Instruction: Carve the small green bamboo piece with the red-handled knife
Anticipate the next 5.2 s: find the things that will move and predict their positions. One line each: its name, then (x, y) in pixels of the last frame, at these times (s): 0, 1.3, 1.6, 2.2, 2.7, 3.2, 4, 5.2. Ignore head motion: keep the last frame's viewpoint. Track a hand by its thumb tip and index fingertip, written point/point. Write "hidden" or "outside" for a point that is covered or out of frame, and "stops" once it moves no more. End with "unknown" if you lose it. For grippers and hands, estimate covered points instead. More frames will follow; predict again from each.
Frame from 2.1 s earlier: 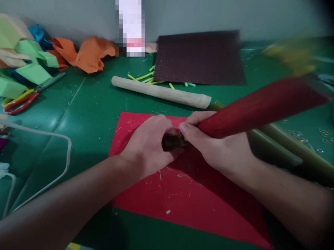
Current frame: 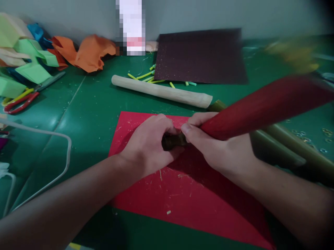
red-handled carving knife: (253, 111) (253, 111) (254, 109) (254, 110) (261, 114) (260, 116) (254, 112) (251, 114)
right hand: (183, 126)/(195, 141) (181, 123)/(190, 135) (182, 122)/(193, 139) (182, 124)/(192, 139) (183, 121)/(192, 136) (182, 121)/(191, 135) (182, 127)/(195, 143) (183, 129)/(194, 144)

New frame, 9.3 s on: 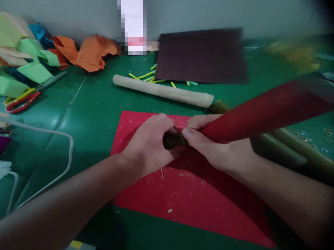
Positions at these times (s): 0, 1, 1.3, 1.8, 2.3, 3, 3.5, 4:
red-handled carving knife: (254, 115) (264, 117) (261, 114) (259, 115) (259, 112) (258, 117) (258, 115) (262, 111)
right hand: (182, 129)/(196, 145) (183, 121)/(192, 133) (180, 123)/(196, 139) (183, 129)/(197, 144) (183, 124)/(197, 141) (185, 128)/(199, 144) (185, 126)/(198, 142) (184, 122)/(193, 136)

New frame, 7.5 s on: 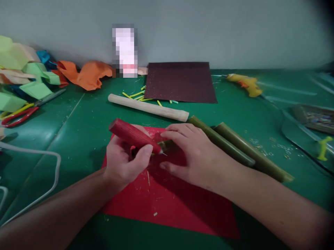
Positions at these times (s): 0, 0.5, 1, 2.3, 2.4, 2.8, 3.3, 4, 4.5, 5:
red-handled carving knife: (137, 137) (127, 129) (128, 134) (133, 147) (130, 146) (120, 148) (129, 145) (130, 138) (123, 142) (114, 146)
small green bamboo piece: (162, 147) (154, 146) (156, 154) (164, 161) (164, 161) (162, 162) (163, 162) (161, 159) (159, 155) (164, 160)
left hand: (151, 145)/(150, 142) (138, 125)/(138, 126) (144, 130)/(142, 134) (165, 149)/(165, 153) (163, 147)/(164, 154) (155, 152)/(157, 159) (163, 147)/(162, 145) (158, 136)/(158, 143) unknown
right hand: (161, 156)/(158, 133) (157, 154)/(160, 143) (155, 163)/(159, 149) (160, 166)/(162, 157) (160, 166)/(163, 157) (159, 167)/(162, 158) (159, 167)/(161, 155) (159, 164)/(163, 153) (159, 159)/(165, 147) (159, 162)/(162, 142)

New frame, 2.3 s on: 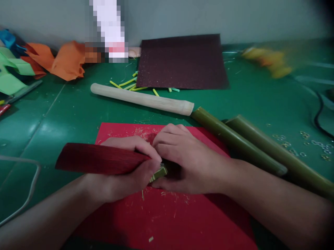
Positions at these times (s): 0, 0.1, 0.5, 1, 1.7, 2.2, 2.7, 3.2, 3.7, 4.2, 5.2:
red-handled carving knife: (111, 160) (105, 160) (88, 164) (102, 160) (104, 148) (90, 156) (72, 166) (73, 147) (60, 162) (97, 155) (95, 157)
small green bamboo piece: (161, 172) (160, 171) (158, 173) (158, 172) (157, 168) (154, 162) (161, 169) (173, 172) (171, 185) (151, 175) (146, 177)
left hand: (159, 161)/(159, 166) (156, 158)/(158, 168) (145, 164)/(147, 177) (156, 159)/(155, 155) (147, 144)/(150, 149) unknown
right hand: (155, 178)/(158, 165) (155, 177)/(159, 165) (153, 181)/(157, 168) (153, 179)/(156, 162) (154, 176)/(159, 160) (153, 168)/(162, 151) (153, 173)/(159, 144) (170, 152)/(146, 142) (152, 160)/(141, 146) (149, 141)/(157, 148) (140, 141)/(155, 149)

